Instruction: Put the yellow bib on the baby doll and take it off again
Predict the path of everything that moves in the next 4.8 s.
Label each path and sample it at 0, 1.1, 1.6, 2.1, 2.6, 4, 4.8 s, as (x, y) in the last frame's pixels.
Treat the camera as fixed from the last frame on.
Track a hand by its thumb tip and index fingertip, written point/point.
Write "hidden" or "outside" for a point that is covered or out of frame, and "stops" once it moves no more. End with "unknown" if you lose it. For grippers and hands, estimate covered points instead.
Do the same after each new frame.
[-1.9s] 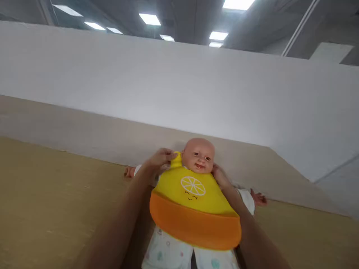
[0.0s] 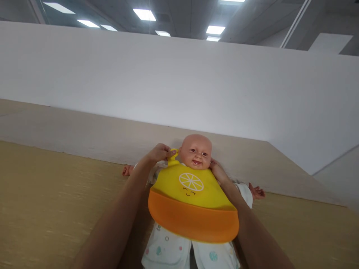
yellow bib with orange pocket: (191, 197) (190, 198) (192, 198) (191, 198) (189, 198) (189, 193) (188, 187)
left hand: (179, 153)/(171, 157) (175, 153)/(175, 155) (178, 153)/(175, 157) (178, 153)/(182, 155) (179, 151)/(182, 155) (176, 156)/(175, 162) (174, 157)/(176, 157)

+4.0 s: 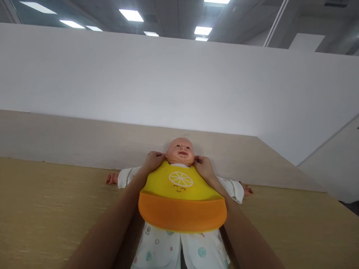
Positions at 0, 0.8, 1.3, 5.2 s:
yellow bib with orange pocket: (181, 194) (180, 188) stops
left hand: (166, 157)/(166, 163) (165, 157)/(167, 157) (163, 162)/(161, 163) outside
right hand: (194, 162)/(189, 161) (199, 162)/(196, 161) (211, 179)/(207, 174) outside

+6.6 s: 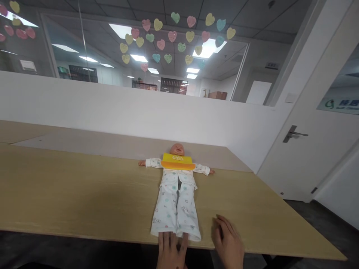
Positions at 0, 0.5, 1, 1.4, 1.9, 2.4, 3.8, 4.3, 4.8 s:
left hand: (176, 265)/(185, 235) (176, 258)/(184, 232) (177, 261)/(183, 232) stops
right hand: (217, 228)/(215, 222) (215, 229)/(213, 221) (214, 233)/(211, 223) (202, 239)/(202, 223) (200, 241)/(200, 224) (194, 234)/(196, 221) (196, 238)/(196, 223) unknown

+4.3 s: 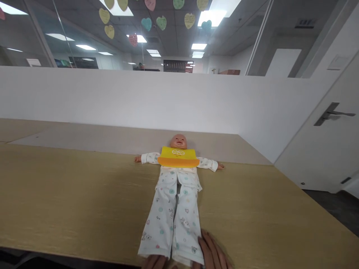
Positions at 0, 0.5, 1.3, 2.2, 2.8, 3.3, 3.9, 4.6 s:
yellow bib with orange pocket: (178, 157) (178, 157) (179, 162) (179, 182) (180, 200) stops
baby doll in white pajamas: (178, 177) (178, 177) (179, 172) (179, 188) (180, 205) (181, 199) (183, 204) (180, 208)

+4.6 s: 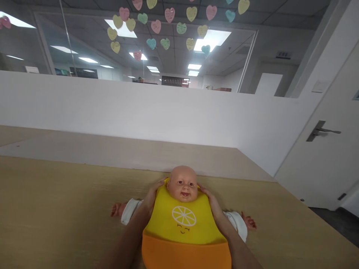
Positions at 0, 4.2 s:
yellow bib with orange pocket: (185, 228) outside
baby doll in white pajamas: (185, 238) outside
left hand: (167, 184)/(173, 178) (175, 236)/(184, 234)

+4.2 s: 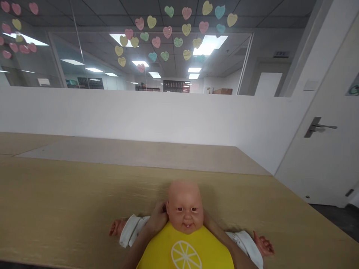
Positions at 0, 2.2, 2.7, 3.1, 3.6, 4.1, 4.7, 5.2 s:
left hand: (177, 213)/(184, 212) (172, 209)/(180, 206) (172, 208)/(179, 208) (173, 208)/(179, 209) (173, 208)/(179, 211) (172, 208)/(177, 212) (169, 206)/(172, 211) (164, 201)/(165, 194)

